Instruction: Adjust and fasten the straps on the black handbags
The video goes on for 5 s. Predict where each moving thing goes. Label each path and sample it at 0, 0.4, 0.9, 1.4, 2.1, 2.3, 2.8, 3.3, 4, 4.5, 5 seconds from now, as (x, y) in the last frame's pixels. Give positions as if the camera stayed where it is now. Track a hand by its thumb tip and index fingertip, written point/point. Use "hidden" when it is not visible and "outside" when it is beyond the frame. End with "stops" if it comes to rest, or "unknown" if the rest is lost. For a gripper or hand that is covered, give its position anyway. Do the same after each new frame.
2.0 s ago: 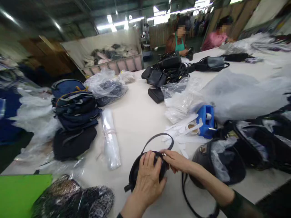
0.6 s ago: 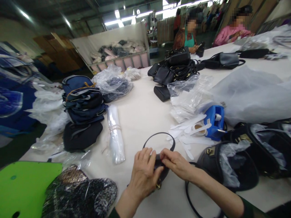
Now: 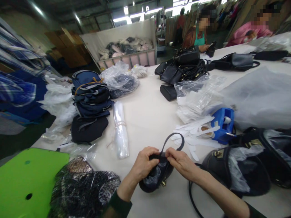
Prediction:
small black handbag with gold clasp: (156, 173) (157, 171) (156, 171) (155, 171) (156, 172) (155, 169) (154, 169) (154, 168) (154, 169) (150, 170) (151, 174)
left hand: (154, 162)/(160, 156) (146, 164)/(150, 167) (141, 167)/(147, 170) (144, 166)/(148, 172) (152, 187)/(151, 178) (148, 183)/(152, 175) (150, 181)/(150, 177) (151, 180)/(152, 170) (153, 180)/(155, 165) (155, 177)/(157, 170) (145, 173)/(152, 174)
right hand: (169, 158)/(167, 160) (169, 157)/(168, 161) (168, 160)/(164, 162) (168, 165)/(161, 164) (167, 160)/(164, 163) (166, 157)/(164, 159) (162, 160)/(161, 159) (162, 156)/(161, 155) (163, 159)/(160, 155) (157, 172)/(154, 169) (153, 173)/(152, 168)

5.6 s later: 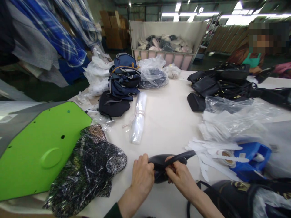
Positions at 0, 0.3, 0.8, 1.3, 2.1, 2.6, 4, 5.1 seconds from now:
left hand: (150, 167)/(152, 172) (151, 165)/(154, 170) (148, 170)/(153, 172) (151, 166)/(153, 170) (154, 174)/(154, 173) (151, 171)/(153, 156) (150, 174)/(157, 164) (159, 180)/(161, 169)
right hand: (167, 167)/(165, 167) (162, 175)/(159, 175) (164, 176)/(158, 174) (165, 182)/(156, 182) (163, 171)/(155, 170) (161, 180)/(149, 171) (164, 167)/(167, 174) (156, 175)/(160, 178)

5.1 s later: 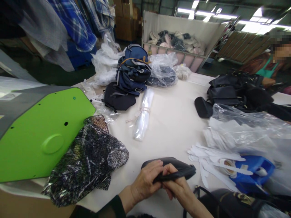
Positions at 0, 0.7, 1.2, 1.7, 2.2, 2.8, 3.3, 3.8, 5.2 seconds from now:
left hand: (163, 180)/(166, 170) (163, 182)/(164, 173) (162, 163)/(163, 168) (155, 175)/(157, 177) (155, 177)/(158, 182) (153, 175)/(156, 179) (151, 173)/(154, 176) (151, 174)/(153, 177) (150, 171)/(151, 178)
right hand: (163, 176)/(166, 179) (175, 181)/(171, 170) (171, 174)/(169, 166) (171, 173)/(168, 170) (169, 176)/(167, 167) (168, 176)/(165, 165) (168, 176)/(166, 167) (168, 176)/(166, 167) (158, 173)/(158, 161)

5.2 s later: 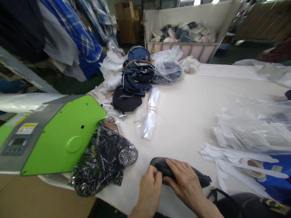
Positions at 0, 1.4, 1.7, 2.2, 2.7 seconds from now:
left hand: (156, 170)/(158, 177) (154, 171)/(152, 177) (154, 172)/(149, 175) (151, 169)/(144, 174) (154, 177)/(154, 157)
right hand: (165, 172)/(165, 160) (163, 175)/(165, 162) (161, 176)/(165, 162) (162, 177)/(164, 163) (180, 190)/(180, 165)

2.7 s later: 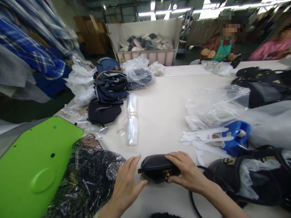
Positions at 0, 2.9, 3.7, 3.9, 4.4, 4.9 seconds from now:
small black handbag with gold clasp: (159, 168) outside (217, 71) stops
open black handbag with long strap: (239, 178) (190, 157) (150, 173) (146, 177) (141, 161) (163, 166)
left hand: (144, 178)/(141, 159) (179, 146)/(167, 141) (154, 159)/(164, 155) (154, 167)/(161, 163) (140, 159)/(150, 159) (153, 151)/(160, 152)
right hand: (169, 179)/(164, 157) outside/(277, 85) (175, 180)/(174, 162) (174, 168)/(170, 149) (195, 172)/(195, 174) (264, 189)/(265, 178)

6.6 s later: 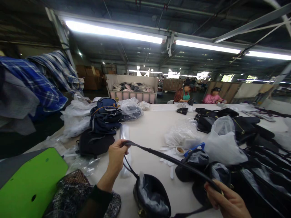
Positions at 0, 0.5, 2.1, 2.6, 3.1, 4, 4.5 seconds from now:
open black handbag with long strap: (151, 196) (156, 196) (158, 175) (164, 178) (170, 180) (166, 186) (167, 184)
left hand: (130, 144)/(129, 143) (140, 151)/(139, 154) (157, 146)/(155, 143) unknown
right hand: (208, 186)/(206, 193) (205, 169)/(200, 169) (164, 166)/(167, 153) unknown

